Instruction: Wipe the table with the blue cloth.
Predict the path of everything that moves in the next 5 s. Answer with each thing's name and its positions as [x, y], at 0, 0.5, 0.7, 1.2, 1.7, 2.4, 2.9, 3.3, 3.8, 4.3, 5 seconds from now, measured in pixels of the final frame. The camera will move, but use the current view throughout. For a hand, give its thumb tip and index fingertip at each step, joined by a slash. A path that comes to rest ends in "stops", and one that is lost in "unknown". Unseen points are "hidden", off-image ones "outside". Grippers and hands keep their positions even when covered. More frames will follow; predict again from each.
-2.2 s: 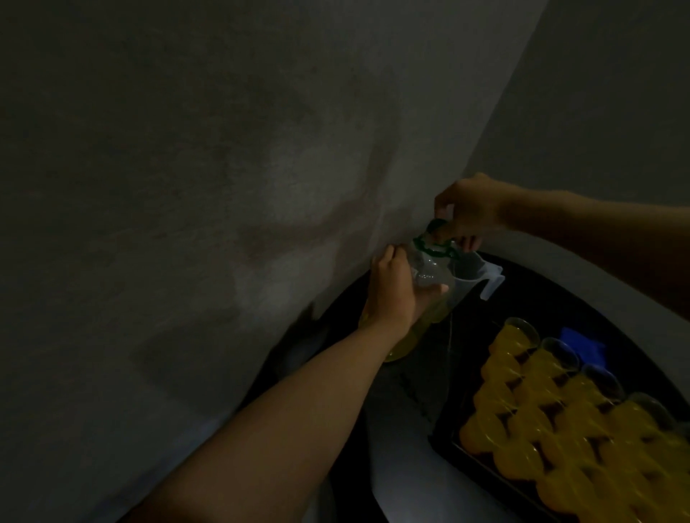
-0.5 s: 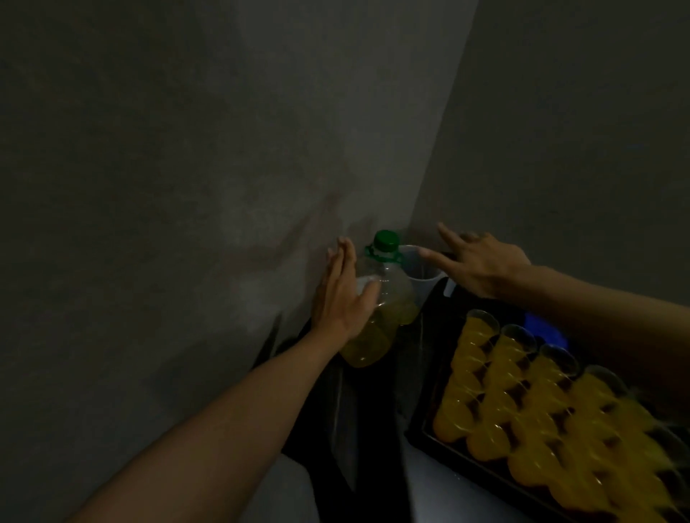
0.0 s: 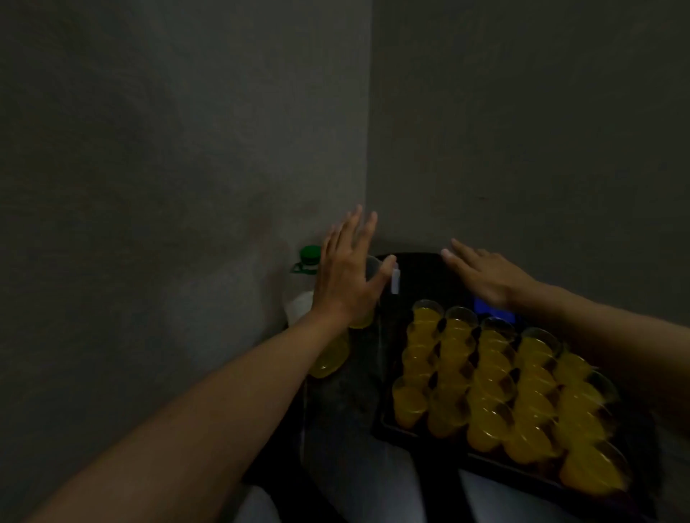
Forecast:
blue cloth: [494, 311] [494, 311] [494, 311] [488, 306] [486, 283] [415, 282] [364, 351] [337, 384] [329, 383] [348, 383] [365, 357]
left hand: [392, 253]/[373, 213] [504, 291]/[507, 265] [504, 287]/[505, 273] [465, 274]/[465, 268] [464, 268]/[458, 253] [399, 285]/[403, 280] [350, 343]/[353, 342] [331, 380]/[331, 381] [324, 424]/[328, 398] [338, 435]/[350, 391] [365, 394]/[364, 365]
right hand: [444, 253]/[450, 238] [560, 279]/[557, 276] [543, 299]/[536, 288] [497, 309]/[495, 292] [491, 280]/[490, 275] [417, 272]/[411, 267] [365, 334]/[363, 323] [344, 368]/[344, 363] [326, 407]/[336, 374] [323, 436]/[351, 393] [337, 401]/[365, 362]

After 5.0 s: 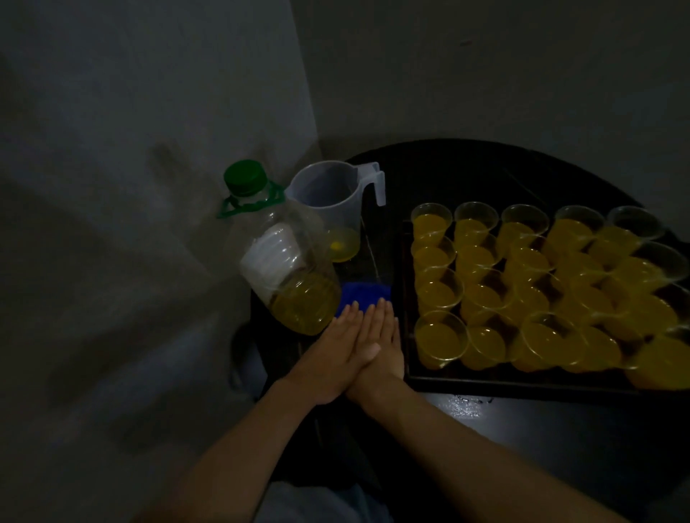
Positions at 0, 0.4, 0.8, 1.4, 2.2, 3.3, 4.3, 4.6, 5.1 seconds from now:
blue cloth: [364, 298] [364, 302] [356, 329] [318, 366] [293, 360] [427, 418] [583, 415] [598, 412] [666, 426]
left hand: [377, 344]/[365, 306] [383, 357]/[365, 310] [377, 394]/[361, 339] [328, 443]/[321, 376] [307, 430]/[300, 367] outside/[431, 429] outside/[596, 422] outside/[616, 422] outside/[670, 430]
right hand: [343, 355]/[366, 302] [342, 365]/[363, 311] [345, 392]/[365, 336] [296, 443]/[328, 370] [280, 431]/[302, 365] outside/[434, 440] [582, 521]/[584, 437] [602, 519]/[602, 436] outside/[676, 430]

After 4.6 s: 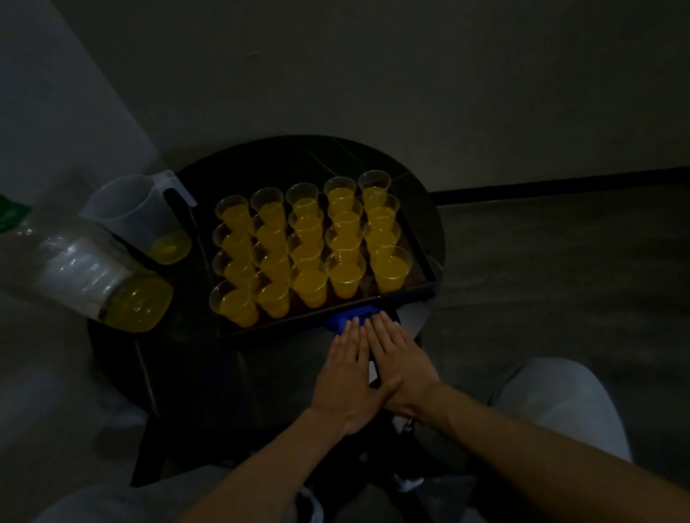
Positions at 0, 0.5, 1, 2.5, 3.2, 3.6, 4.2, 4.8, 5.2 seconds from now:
blue cloth: [354, 318] [384, 313] [373, 331] [185, 364] [183, 368] [182, 330] [268, 139] [309, 115] [320, 159]
left hand: [403, 376]/[364, 322] [432, 368]/[394, 315] [406, 408]/[376, 342] [182, 402]/[195, 375] [179, 368]/[174, 360] [172, 316]/[173, 303] [250, 122]/[246, 104] [295, 98]/[293, 88] [308, 149]/[306, 143]
right hand: [365, 389]/[373, 336] [395, 371]/[396, 314] [364, 414]/[383, 362] [195, 428]/[211, 389] [191, 376]/[191, 346] [187, 316]/[195, 301] [292, 125]/[293, 124] [326, 107]/[327, 105] [331, 149]/[330, 145]

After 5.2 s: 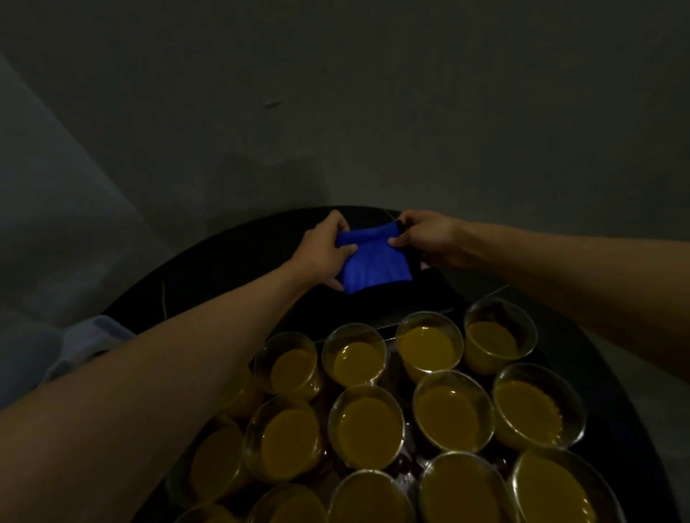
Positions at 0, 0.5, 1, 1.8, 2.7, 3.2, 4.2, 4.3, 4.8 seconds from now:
blue cloth: [374, 258] [350, 264] [327, 248] [330, 256] [303, 308] [256, 332] [355, 303] [374, 300] [456, 276]
left hand: [355, 243]/[351, 233] [330, 256]/[331, 241] [301, 249]/[296, 229] [297, 254]/[296, 234] [270, 322]/[296, 318] [209, 332]/[230, 348] [327, 304]/[335, 313] [342, 296]/[353, 305] [423, 277]/[428, 287]
right hand: [392, 241]/[389, 234] [367, 249]/[362, 244] [352, 235]/[342, 228] [362, 237]/[365, 224] [330, 319]/[311, 302] [273, 337]/[245, 319] [379, 317]/[347, 291] [398, 309]/[368, 287] [478, 295]/[458, 275]

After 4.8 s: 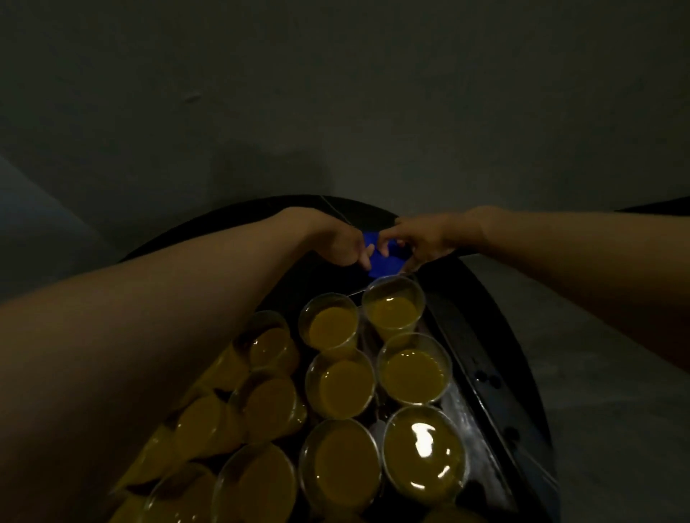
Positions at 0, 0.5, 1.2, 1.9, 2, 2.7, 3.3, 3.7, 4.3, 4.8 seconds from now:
blue cloth: [385, 257] [432, 269] [495, 360] [522, 395] [542, 372] [224, 351] outside outside outside outside
left hand: [351, 260]/[360, 269] [404, 249]/[421, 268] [472, 317]/[492, 338] [526, 350]/[520, 343] [547, 329]/[543, 326] outside/[8, 353] outside outside outside outside
right hand: [406, 273]/[388, 255] [443, 295]/[437, 258] [485, 394]/[486, 343] [551, 381]/[556, 358] [570, 360]/[569, 340] [193, 278]/[154, 305] outside outside outside outside

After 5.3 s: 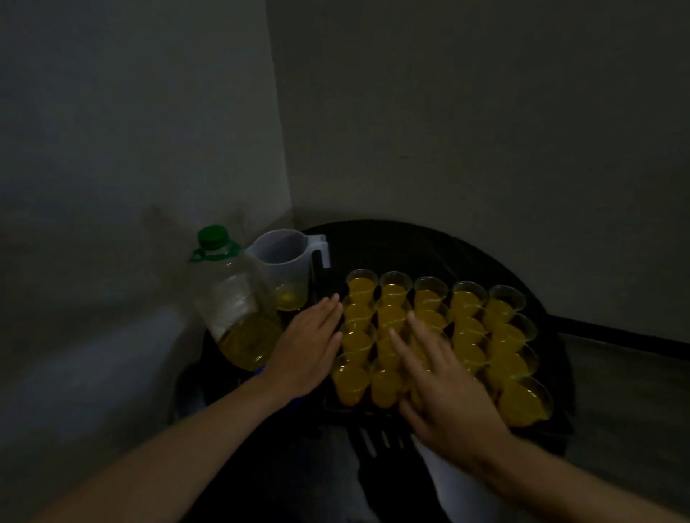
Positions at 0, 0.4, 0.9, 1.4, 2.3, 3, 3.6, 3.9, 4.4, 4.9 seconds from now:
black tray of filled plastic cups: [430, 347] [430, 347] [427, 351] [423, 350] [423, 351] [423, 350] [423, 350] [423, 350] [424, 345] [420, 328]
left hand: [342, 330]/[341, 300] [363, 292]/[360, 262] [335, 304]/[338, 297] [338, 339]/[334, 345] [338, 352]/[337, 361] [334, 354]/[334, 365] [333, 356]/[335, 365] [335, 355]/[337, 365] [336, 348]/[338, 359] [334, 328]/[331, 342]
right hand: [392, 398]/[389, 323] [544, 295]/[561, 251] [533, 371]/[548, 369] [531, 363]/[537, 368] [529, 361]/[536, 367] [528, 362]/[535, 369] [528, 361]/[536, 369] [529, 360]/[536, 368] [529, 356]/[535, 364] [525, 336]/[533, 345]

